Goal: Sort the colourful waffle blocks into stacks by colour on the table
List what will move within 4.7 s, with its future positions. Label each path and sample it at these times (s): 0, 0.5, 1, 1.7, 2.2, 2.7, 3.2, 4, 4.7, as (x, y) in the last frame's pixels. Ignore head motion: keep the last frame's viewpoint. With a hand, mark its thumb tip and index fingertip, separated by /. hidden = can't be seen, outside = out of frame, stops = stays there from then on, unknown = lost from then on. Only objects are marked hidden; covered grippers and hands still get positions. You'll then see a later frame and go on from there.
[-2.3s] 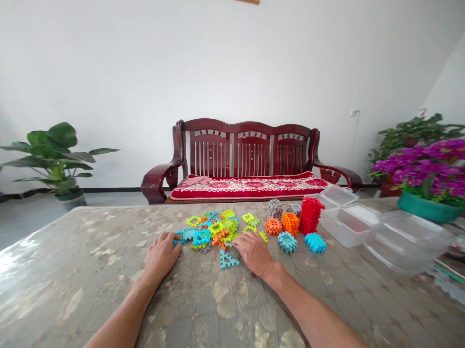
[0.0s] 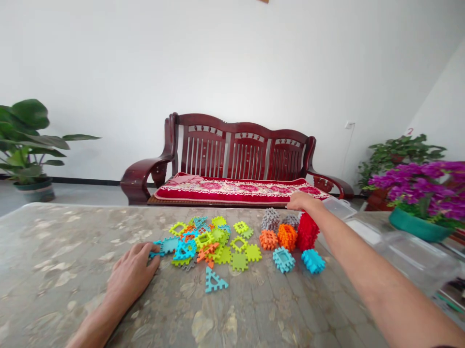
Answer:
grey waffle block: (277, 226) (291, 216) stops
left hand: (156, 255)/(158, 252) (157, 255)/(158, 252) (156, 255)/(158, 252) (168, 250)/(169, 234) (176, 260)/(179, 246) (177, 240)/(181, 235) (208, 233)/(209, 226) (239, 231)/(238, 219) (224, 241)/(226, 231)

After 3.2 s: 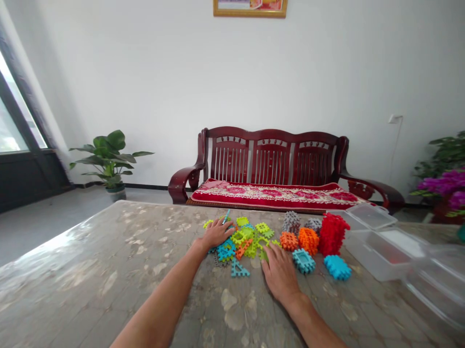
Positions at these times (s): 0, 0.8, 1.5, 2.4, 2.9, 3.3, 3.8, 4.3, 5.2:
left hand: (233, 230)/(234, 224) (260, 229)/(259, 219) (247, 236)/(248, 229) (203, 247)/(205, 239) stops
right hand: (266, 259)/(262, 247) (269, 258)/(264, 244) (269, 258)/(265, 245) (261, 239)/(258, 230) (258, 240)/(256, 232) (259, 237)/(256, 228) (254, 264)/(232, 251) (257, 254)/(243, 245) (244, 256)/(236, 243)

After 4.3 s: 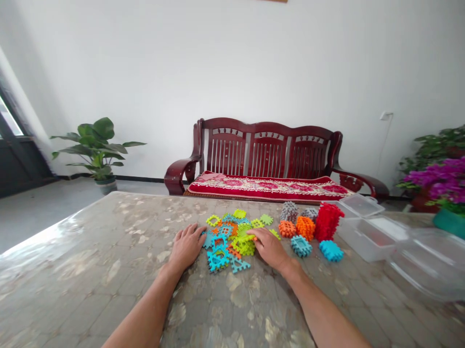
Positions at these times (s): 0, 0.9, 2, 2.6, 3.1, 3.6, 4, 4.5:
solid orange square block: hidden hidden (234, 227) (266, 236) (268, 236) (294, 217) (304, 220) (303, 221)
right hand: (258, 241)/(244, 233) (246, 243)/(238, 231) (238, 229)/(230, 221) (272, 236)/(262, 224) (271, 242)/(265, 226) (291, 220)/(293, 210) (304, 222)/(307, 215) (304, 224)/(308, 219)

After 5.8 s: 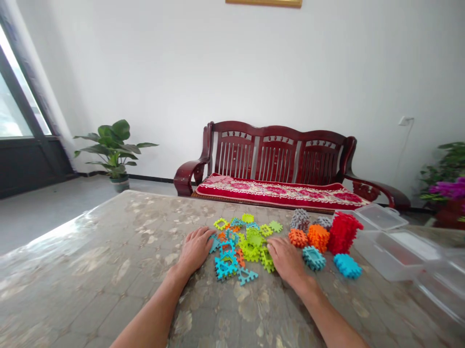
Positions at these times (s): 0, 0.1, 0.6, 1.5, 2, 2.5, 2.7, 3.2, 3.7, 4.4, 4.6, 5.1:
orange square frame block: hidden hidden hidden hidden (236, 227) (234, 227) (234, 225) (234, 226) (238, 222) (269, 236) stops
left hand: (212, 239)/(216, 232) (216, 240)/(221, 234) (220, 230)/(224, 229) (246, 216)/(246, 217) (230, 226)/(235, 224) (232, 226)/(233, 225) (231, 230)/(235, 223) (230, 231)/(231, 226) (234, 220)/(231, 218) (254, 240)/(262, 240) (252, 241)/(262, 240) (258, 241)/(266, 240)
right hand: (270, 244)/(265, 240) (268, 243)/(262, 240) (263, 246)/(259, 238) (265, 244)/(259, 239) (265, 244)/(259, 239) (265, 245)/(259, 239) (265, 245)/(259, 239) (265, 245)/(259, 240) (266, 244)/(261, 237) (270, 237)/(267, 233) stops

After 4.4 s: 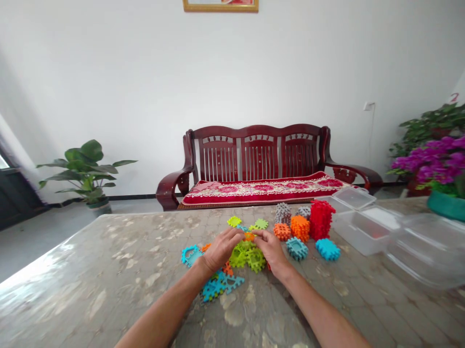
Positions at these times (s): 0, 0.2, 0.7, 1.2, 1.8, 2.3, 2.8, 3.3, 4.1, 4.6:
orange square frame block: (249, 237) (249, 237) (250, 234) (252, 241) (254, 246) (293, 216) (299, 220) stops
orange square frame block: (206, 247) (206, 247) (206, 247) (206, 247) (206, 247) (206, 247) (206, 247) (206, 247) (202, 250) (216, 233)
bright blue arch-hole block: (190, 254) (190, 254) (190, 254) (190, 254) (190, 254) (190, 254) (190, 254) (190, 254) (184, 247) (183, 247)
left hand: (237, 243)/(246, 242) (236, 244)/(246, 241) (241, 243)/(250, 240) (224, 229)/(227, 225) (171, 243)/(173, 237) (172, 241)/(174, 236) (173, 241)/(176, 237) (184, 242)/(187, 238) (189, 248)/(194, 243) (189, 246)/(194, 243)
right hand: (252, 237)/(251, 233) (254, 235)/(251, 234) (251, 234)/(250, 232) (258, 236)/(255, 231) (254, 252)/(253, 239) (290, 221)/(296, 212) (300, 223)/(304, 216) (272, 231)/(268, 227) (207, 256)/(202, 248) (224, 233)/(219, 234)

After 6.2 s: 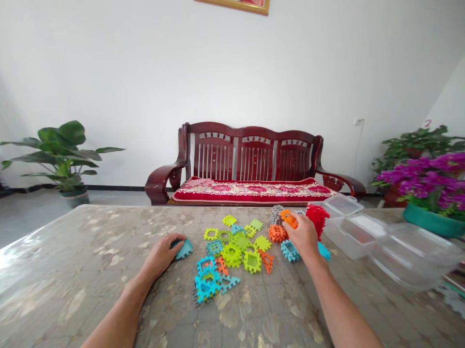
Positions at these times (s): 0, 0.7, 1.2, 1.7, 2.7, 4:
orange triangle block: (267, 261) (267, 261) (267, 261) (264, 253) (259, 237) (276, 227)
light blue triangle block: (228, 283) (228, 283) (228, 284) (210, 265) stops
right hand: (285, 222)/(288, 213) (279, 227)/(276, 220) (225, 297)/(219, 287) (256, 253)/(252, 248) (268, 238)/(258, 237) (284, 228)/(282, 224)

